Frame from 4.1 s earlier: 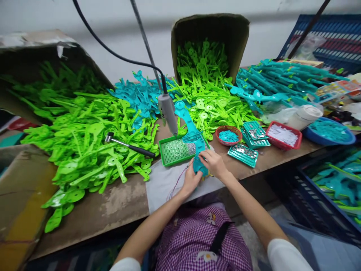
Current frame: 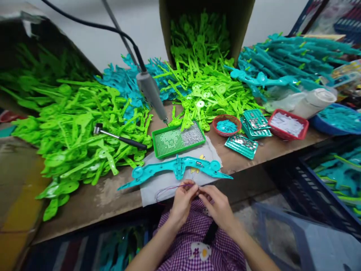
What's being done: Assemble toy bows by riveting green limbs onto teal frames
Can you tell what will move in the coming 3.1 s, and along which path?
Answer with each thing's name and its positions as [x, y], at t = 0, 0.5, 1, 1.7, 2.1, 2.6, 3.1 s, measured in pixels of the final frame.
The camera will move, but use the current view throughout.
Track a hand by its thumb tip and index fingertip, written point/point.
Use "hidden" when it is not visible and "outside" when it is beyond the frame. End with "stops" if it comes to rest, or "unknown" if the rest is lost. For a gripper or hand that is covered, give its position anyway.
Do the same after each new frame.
thin purple wire with LED: [169, 189] [165, 188] [166, 187] [164, 188] [178, 188] [175, 186] [180, 186]
left hand: [198, 185]/[192, 183] [192, 187]/[188, 184] [194, 184]/[189, 183] [192, 182]/[189, 181] [128, 204]/[139, 195] [166, 215]/[175, 210] [177, 229]/[182, 242]
right hand: [203, 197]/[197, 192] [192, 190]/[190, 189] [192, 186]/[191, 185] [195, 186]/[198, 185] [210, 177]/[213, 175] [157, 216]/[154, 213] [174, 229]/[166, 229]

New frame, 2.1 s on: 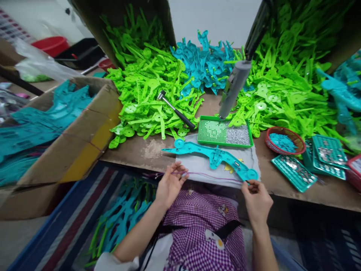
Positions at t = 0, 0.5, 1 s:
left hand: [173, 168]/[179, 164] [201, 194]/[208, 194] [208, 212]/[206, 224]
right hand: [246, 183]/[249, 184] [192, 190]/[189, 186] [207, 210]/[198, 206]

